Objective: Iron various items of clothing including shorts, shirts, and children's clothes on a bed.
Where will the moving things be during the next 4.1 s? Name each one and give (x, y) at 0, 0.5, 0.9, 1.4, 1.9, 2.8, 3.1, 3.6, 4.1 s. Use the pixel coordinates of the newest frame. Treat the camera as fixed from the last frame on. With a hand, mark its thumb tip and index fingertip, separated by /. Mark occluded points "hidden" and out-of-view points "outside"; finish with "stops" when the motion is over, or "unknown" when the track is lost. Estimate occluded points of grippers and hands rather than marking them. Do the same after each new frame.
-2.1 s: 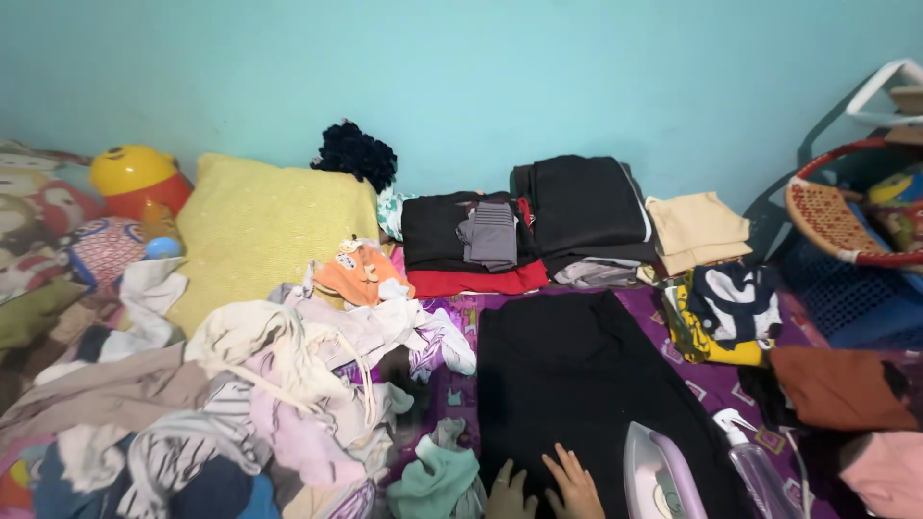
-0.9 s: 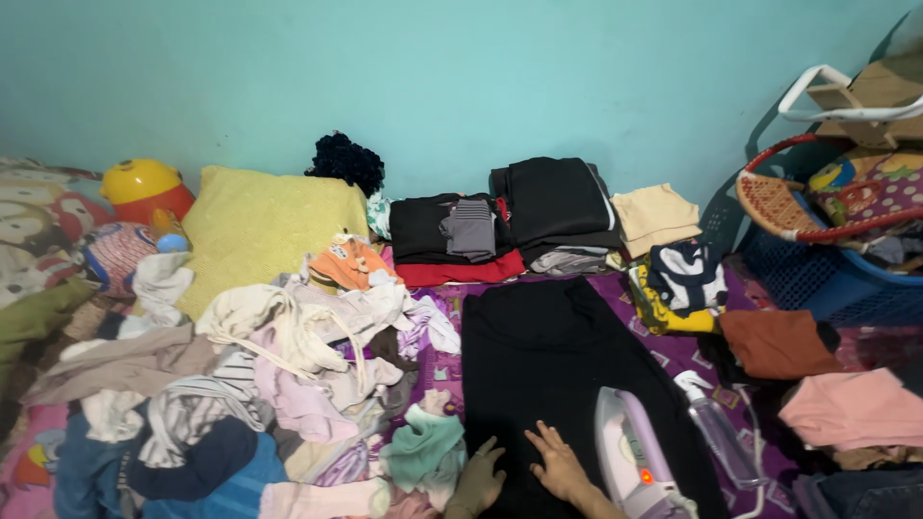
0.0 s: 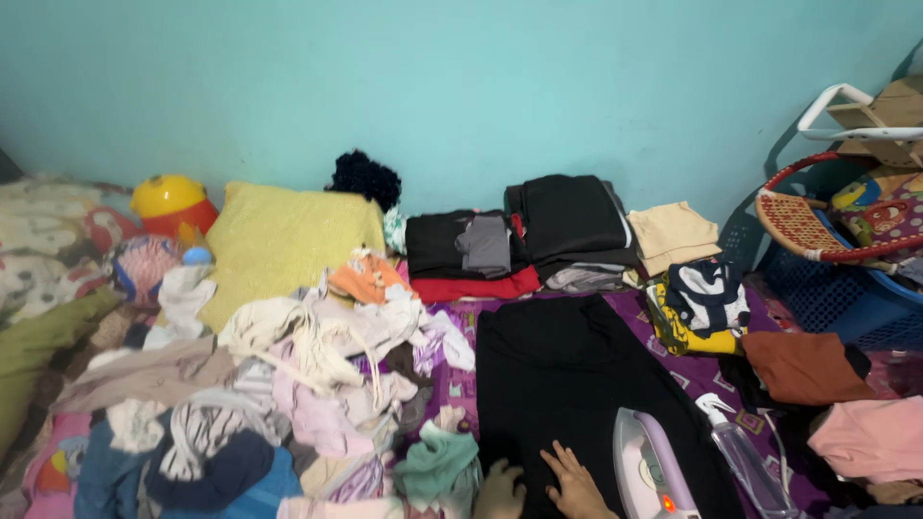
mint green tank top: (437, 461) (437, 461) (430, 476) (379, 444) (375, 455) stops
pale grayish-pink underwear: hidden (468, 487) (462, 503) (474, 425) (518, 437) (586, 374) (584, 439) (553, 477) (555, 498)
left hand: (524, 487)/(522, 466) (420, 512)/(418, 488) (409, 511)/(408, 501) (320, 451)/(320, 441) (539, 396)/(551, 382) (496, 369)/(490, 353) (475, 406)/(474, 397) (471, 500)/(470, 500) outside/(534, 492)
right hand: (551, 489)/(544, 447) (521, 476)/(524, 448) (462, 497)/(461, 468) (497, 407)/(487, 409) (547, 406)/(542, 407) (707, 391)/(697, 386) (710, 445)/(710, 435) (657, 509)/(651, 501) outside/(573, 476)

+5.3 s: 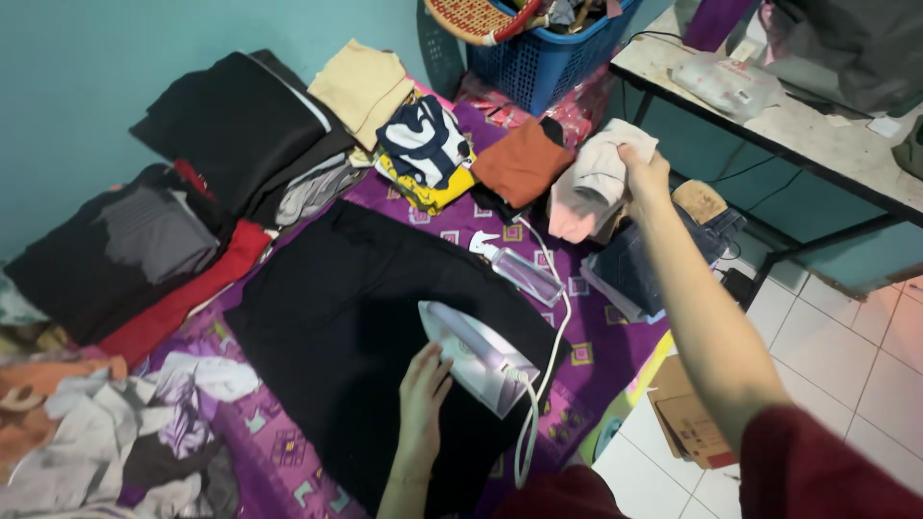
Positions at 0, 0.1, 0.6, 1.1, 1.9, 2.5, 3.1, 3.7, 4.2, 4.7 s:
purple and white iron: (480, 358) (480, 358) (480, 358) (480, 358) (480, 358) (480, 358) (480, 358) (480, 358) (473, 358) (337, 417)
pale grayish-pink underwear: (609, 163) (602, 169) (611, 168) (557, 184) hidden hidden (590, 188) stops
black and white striped T-shirt: outside outside outside outside outside outside (301, 410) (288, 329) (365, 389) (375, 363)
left hand: (431, 358)/(438, 341) (423, 367)/(430, 351) (389, 394)/(393, 379) (310, 480)/(316, 458) outside outside (208, 480)/(214, 437) (162, 435)/(199, 384) (335, 476)/(311, 461) (339, 482)/(336, 481)
right hand: (623, 149)/(624, 141) (615, 151)/(627, 145) (572, 185)/(613, 147) (550, 192)/(579, 163) (335, 474)/(305, 448) outside (337, 294)/(320, 294) (387, 274)/(366, 265) (479, 351)/(478, 335) (325, 404)/(346, 407)

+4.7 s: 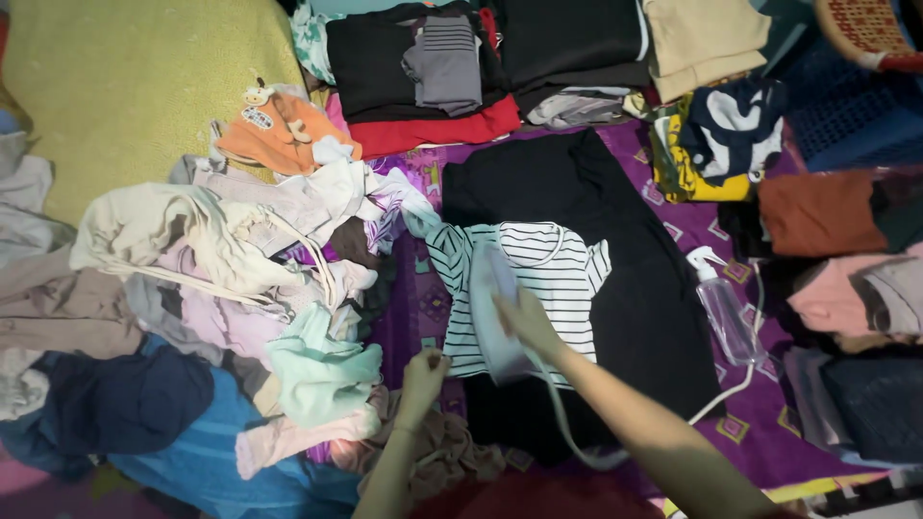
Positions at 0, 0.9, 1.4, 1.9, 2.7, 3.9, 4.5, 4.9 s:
purple and white iron: (498, 310) (548, 350) (570, 365) (570, 365) (549, 344) (521, 329) (663, 355) (663, 355)
black and white striped T-shirt: (534, 288) (514, 294) (514, 306) (506, 293) (506, 293) (506, 293) (506, 293) (522, 299)
left hand: (448, 356)/(443, 353) (486, 285)/(483, 265) (489, 272)/(473, 242) (490, 255)/(478, 223) (463, 343)/(441, 332) (480, 307)/(471, 283) (462, 335)/(438, 311) (451, 336)/(440, 333)
right hand: (496, 292)/(504, 307) (545, 339)/(548, 338) (611, 263)/(624, 262) (591, 325)/(588, 331) (556, 320)/(554, 338) (522, 309)/(522, 317) (591, 303)/(617, 272) (459, 237)/(467, 235)

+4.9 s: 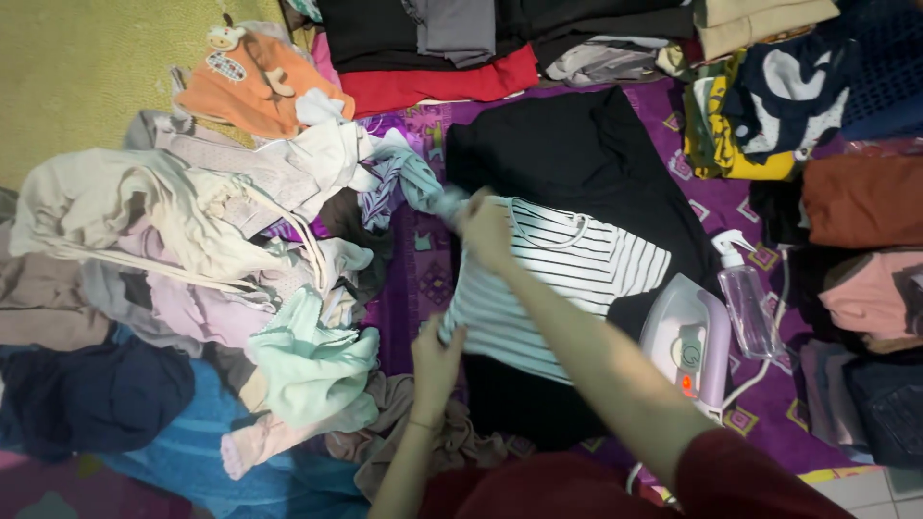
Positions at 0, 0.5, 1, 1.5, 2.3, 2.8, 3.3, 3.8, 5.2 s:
black and white striped T-shirt: (545, 285) (718, 84) (538, 282) (516, 257) (524, 273) (470, 297) (461, 306) (795, 113) outside
left hand: (464, 322)/(451, 318) (572, 124)/(573, 106) (474, 358)/(482, 349) (442, 266)/(425, 244) (455, 312)/(461, 289) (394, 304)/(405, 284) (409, 303)/(409, 286) (489, 251)/(492, 238) (492, 245)/(496, 236)
right hand: (469, 206)/(479, 203) (828, 34)/(863, 2) (618, 384)/(618, 355) (559, 185)/(558, 154) (596, 252)/(611, 245) (484, 306)/(496, 278) (478, 279)/(482, 277) (810, 135)/(790, 116) outside

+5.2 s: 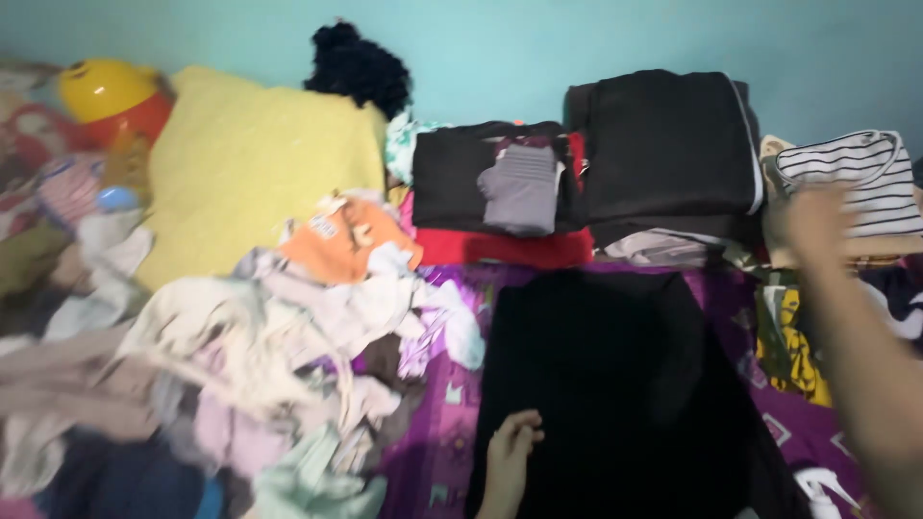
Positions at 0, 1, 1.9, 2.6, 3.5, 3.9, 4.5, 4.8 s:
light pink tank top: (242, 430) (242, 430) outside outside outside outside (691, 451) (604, 518)
gray printed child's shirt: hidden (202, 400) outside outside stops
left hand: (527, 428)/(534, 417) (242, 398)/(186, 382) outside outside outside outside (598, 460)/(612, 469) outside
right hand: (761, 213)/(786, 197) (535, 490)/(535, 438) outside/(504, 495) outside outside outside outside/(790, 517) outside

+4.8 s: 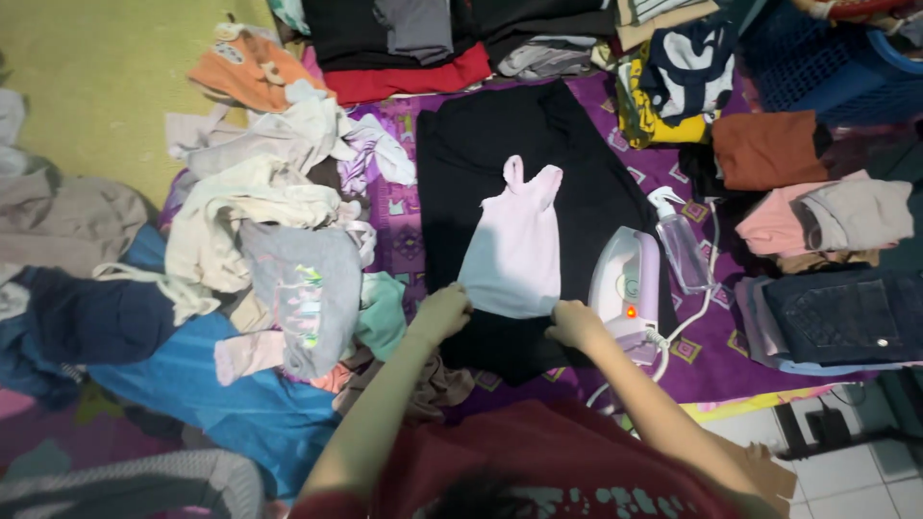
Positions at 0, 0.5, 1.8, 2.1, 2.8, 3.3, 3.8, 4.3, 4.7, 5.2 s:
mint green tank top: (381, 314) (422, 315) (656, 179) (597, 270) (570, 258) (600, 120) (496, 248) (496, 229) stops
light pink tank top: (515, 248) (558, 179) stops
small white garment: (389, 151) (389, 151) (389, 151) (389, 151) (389, 151) (389, 151) (389, 151) (380, 126) (466, 82) (534, 266)
left hand: (466, 311)/(469, 305) (410, 318)/(412, 302) (516, 265)/(509, 252) (535, 253)/(540, 252) (459, 220)/(454, 202) (500, 119)/(506, 113) (419, 235)/(416, 217) (419, 140)/(418, 137) (392, 25)/outside (541, 272)/(525, 242)
right hand: (555, 323)/(559, 315) (495, 295)/(487, 290) (820, 88)/(819, 77) (674, 197)/(674, 164) (697, 171)/(688, 169) (736, 140)/(732, 141) (548, 341)/(543, 329) (506, 260)/(501, 250) (490, 190)/(496, 177) (536, 214)/(521, 199)

